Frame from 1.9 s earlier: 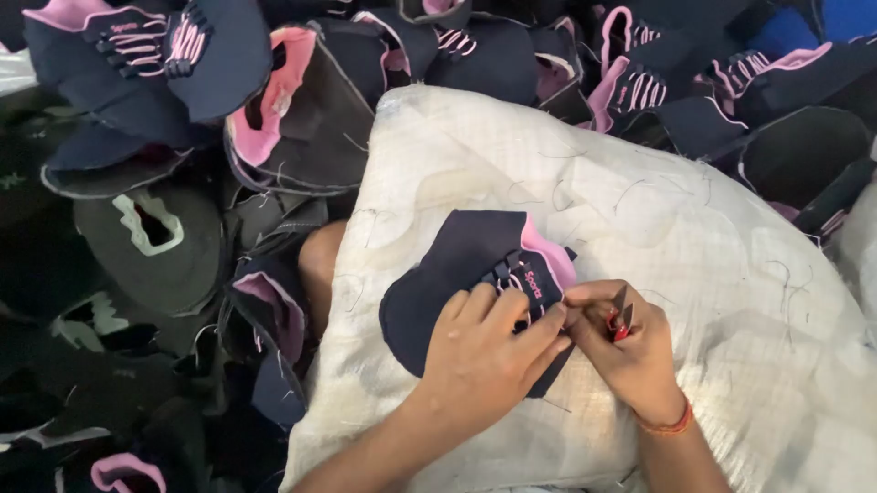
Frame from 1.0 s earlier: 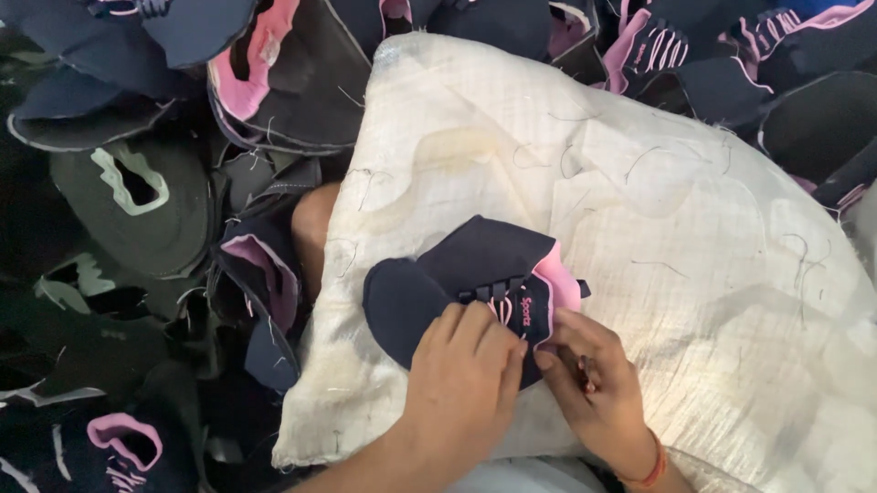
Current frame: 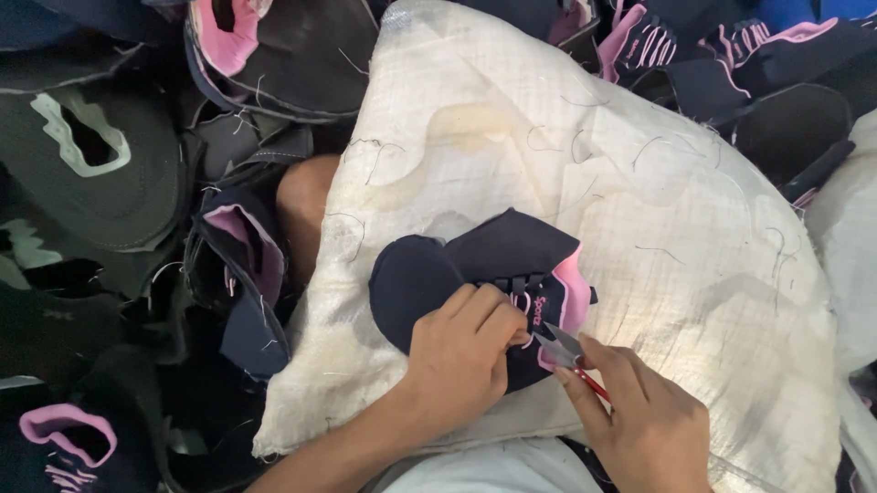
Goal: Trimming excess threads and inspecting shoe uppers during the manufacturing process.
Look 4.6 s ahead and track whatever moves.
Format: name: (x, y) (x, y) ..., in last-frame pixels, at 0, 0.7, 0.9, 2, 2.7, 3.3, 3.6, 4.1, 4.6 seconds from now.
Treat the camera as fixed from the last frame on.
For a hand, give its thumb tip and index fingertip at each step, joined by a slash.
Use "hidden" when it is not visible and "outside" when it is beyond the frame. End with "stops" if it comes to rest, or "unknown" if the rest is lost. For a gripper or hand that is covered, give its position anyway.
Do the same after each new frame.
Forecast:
navy shoe upper with pink laces and lining: (480, 285) (471, 286) (471, 285) (478, 284) (497, 321) (493, 190) (523, 225) (537, 214) (545, 217)
red-handled thread snips: (573, 360) (574, 357) (569, 347) (571, 343) (620, 321) (621, 197) (629, 226) (609, 250) (581, 237)
left hand: (510, 337)/(514, 333) (502, 338)/(505, 331) (505, 340)/(505, 335) (508, 336)/(507, 333) (513, 231)/(516, 216) (555, 241)/(551, 146) (541, 268)/(564, 171) (543, 222)/(541, 162) (551, 230)/(555, 163)
right hand: (562, 368)/(588, 342) (553, 369)/(574, 327) (556, 355)/(569, 330) (556, 350)/(572, 334) (585, 319)/(611, 287) (574, 214)/(596, 184) (583, 240)/(600, 214) (595, 258)/(610, 222) (555, 249)/(599, 225)

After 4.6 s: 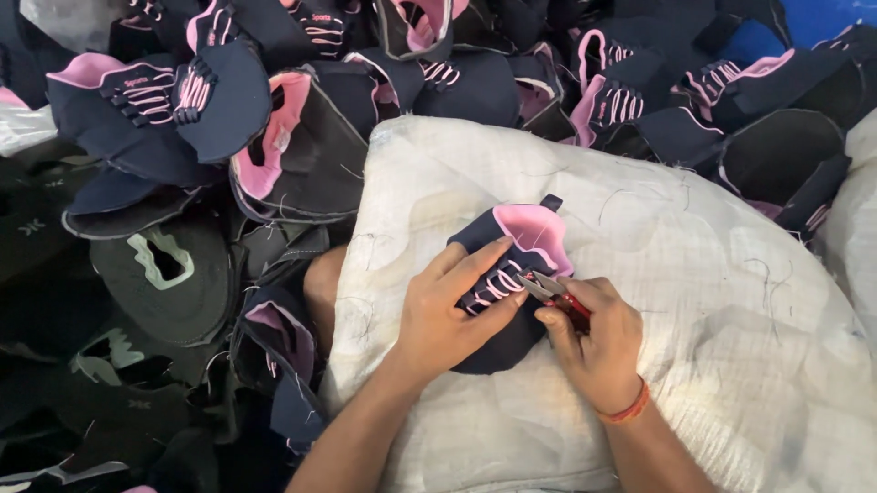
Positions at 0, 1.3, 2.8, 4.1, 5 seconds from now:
navy shoe upper with pink laces and lining: (507, 285) (503, 290) (520, 265) (492, 307) (536, 343)
red-handled thread snips: (556, 296) (566, 302) (611, 311) (632, 282) (742, 351)
left hand: (518, 295)/(505, 239) (517, 300)/(504, 240) (485, 278)/(438, 205) (507, 444)/(531, 429) (487, 292)/(491, 255)
right hand: (535, 309)/(570, 282) (545, 309)/(586, 288) (562, 295)/(614, 278) (559, 316)/(607, 247) (733, 348)/(693, 339)

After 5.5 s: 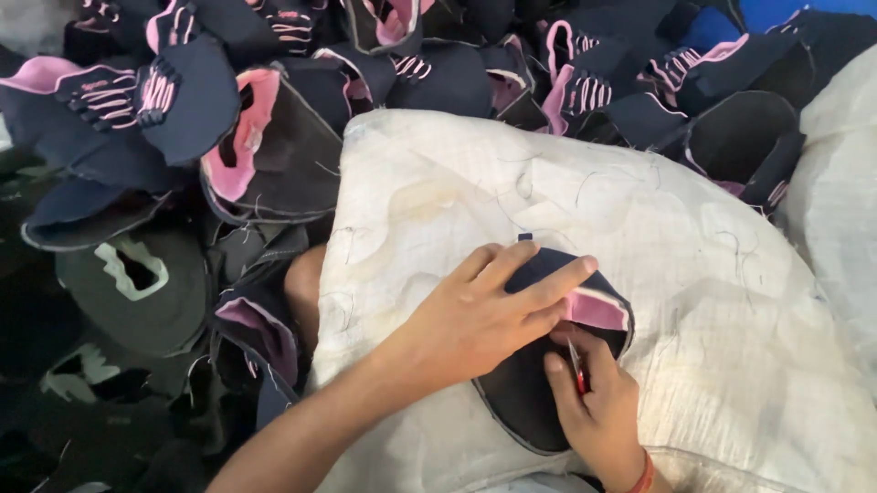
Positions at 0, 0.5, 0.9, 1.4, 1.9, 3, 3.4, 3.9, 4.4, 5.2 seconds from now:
navy shoe upper with pink laces and lining: (555, 345) (556, 338) (557, 336) (559, 334) (558, 334) (582, 343) (574, 339) (579, 342) (575, 339) (556, 339)
red-handled thread snips: (577, 367) (573, 346) (554, 328) (553, 321) (562, 324) (580, 341) (580, 338) (580, 340) (578, 338) (575, 351)
left hand: (536, 320)/(554, 298) (521, 300)/(522, 289) (515, 302)/(523, 287) (511, 303)/(522, 284) (428, 297)/(437, 286) (521, 354)/(520, 332) (412, 292)/(416, 288) (517, 356)/(513, 327) (483, 341)/(492, 336) (528, 321)/(528, 321)
right hand: (554, 354)/(565, 332) (567, 359)/(592, 337) (549, 346)/(571, 336) (544, 338)/(573, 322) (563, 340)/(583, 324) (571, 353)/(599, 327) (570, 352)/(597, 328) (567, 353)/(596, 328) (565, 349)/(595, 326) (553, 353)/(584, 334)

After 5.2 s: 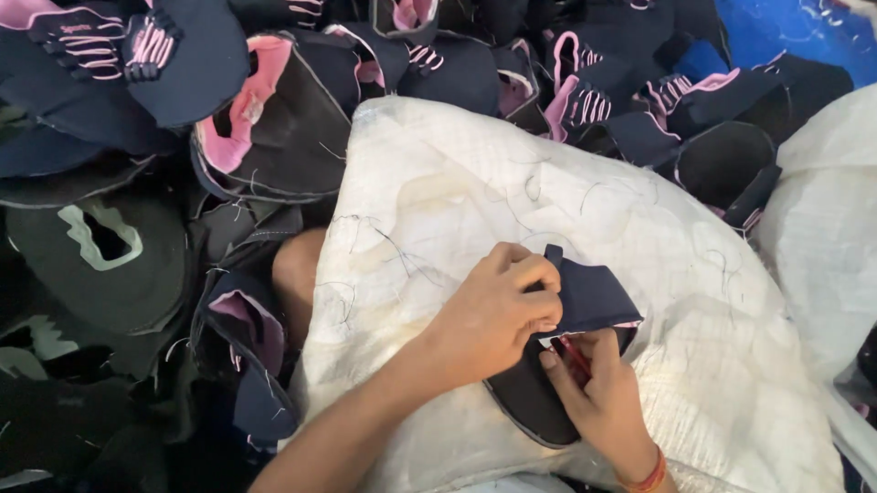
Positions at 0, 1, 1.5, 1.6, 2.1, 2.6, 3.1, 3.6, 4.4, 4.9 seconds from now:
navy shoe upper with pink laces and lining: (559, 342) (549, 366) (556, 366) (555, 367) (554, 366) (563, 379) (571, 376) (569, 373) stops
red-handled thread snips: (569, 355) (628, 358) (615, 378) (612, 376) (613, 363) (609, 362) (601, 358) (604, 362) (602, 360) (609, 366)
left hand: (543, 324)/(544, 324) (546, 366)/(562, 310) (546, 366)/(566, 298) (545, 367)/(565, 297) (559, 351)/(552, 321) (538, 331)/(553, 321) (554, 352)/(553, 342) (538, 339)/(547, 329) (555, 356)/(555, 346) (536, 330)/(547, 324)
right hand: (548, 355)/(577, 339) (607, 373)/(638, 346) (604, 399)/(621, 358) (594, 393)/(617, 355) (599, 378)/(625, 354) (594, 376)/(618, 356) (582, 367)/(619, 350) (585, 373)/(620, 355) (583, 371)/(617, 354) (591, 382)/(625, 357)

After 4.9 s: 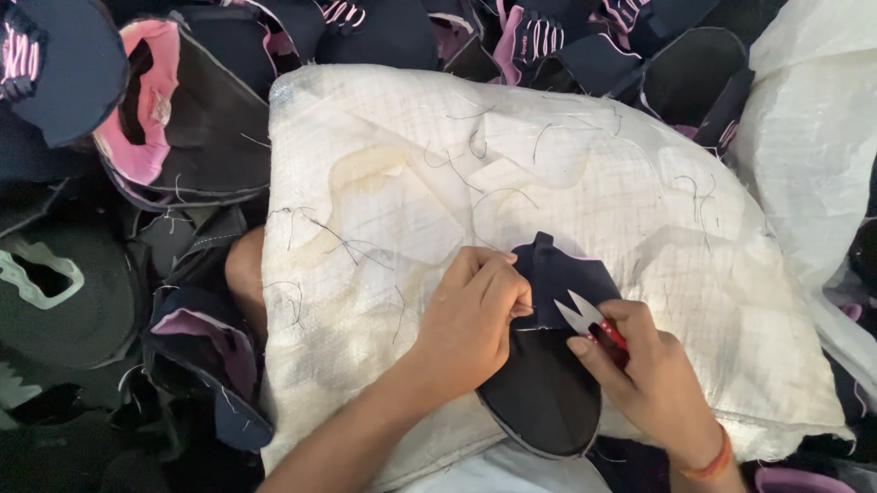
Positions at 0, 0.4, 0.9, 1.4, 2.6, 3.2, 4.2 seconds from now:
navy shoe upper with pink laces and lining: (545, 342) (543, 351) (538, 356) (542, 353) (536, 353) (540, 356) (551, 360)
red-handled thread snips: (593, 325) (578, 333) (596, 335) (595, 341) (582, 353) (584, 358) (653, 310)
left hand: (510, 304)/(517, 299) (515, 311)/(519, 305) (505, 313)/(517, 305) (534, 339)/(528, 329) (503, 292)/(519, 278) (508, 298)/(522, 291) (507, 316)/(509, 305)
right hand: (576, 343)/(608, 312) (566, 350)/(595, 325) (584, 353)/(612, 326) (584, 362)/(615, 328) (568, 368)/(598, 339) (573, 377)/(598, 342) (597, 350)/(644, 280)

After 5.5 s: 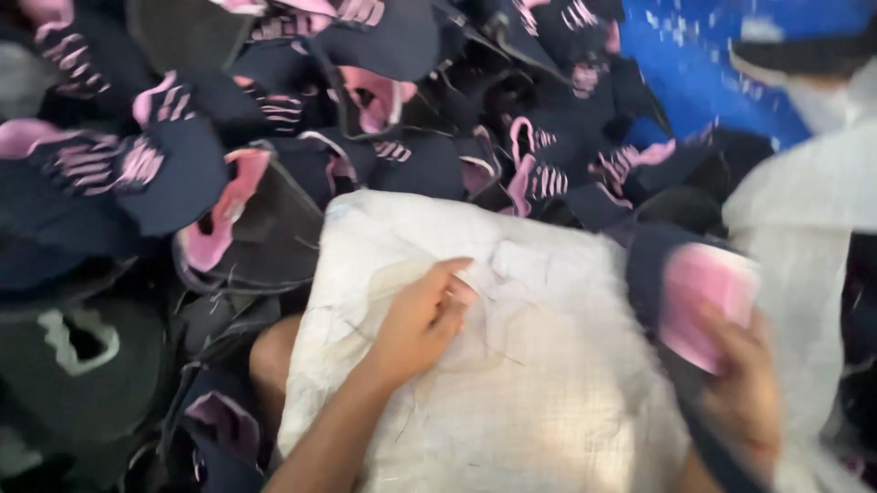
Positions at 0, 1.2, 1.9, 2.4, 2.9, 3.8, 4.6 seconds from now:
red-handled thread snips: hidden hidden hidden hidden (691, 400) (680, 386) (637, 417)
navy shoe upper with pink laces and lining: hidden hidden hidden (505, 349) (511, 351) (559, 399) (498, 416)
left hand: (455, 297)/(465, 260) (484, 299)/(483, 293) (486, 308)/(485, 307) (443, 290)/(451, 256) (462, 317)/(446, 260) (516, 447)/(526, 427) (399, 427)/(392, 414)
right hand: (659, 301)/(653, 274) (824, 302)/(817, 281) unknown

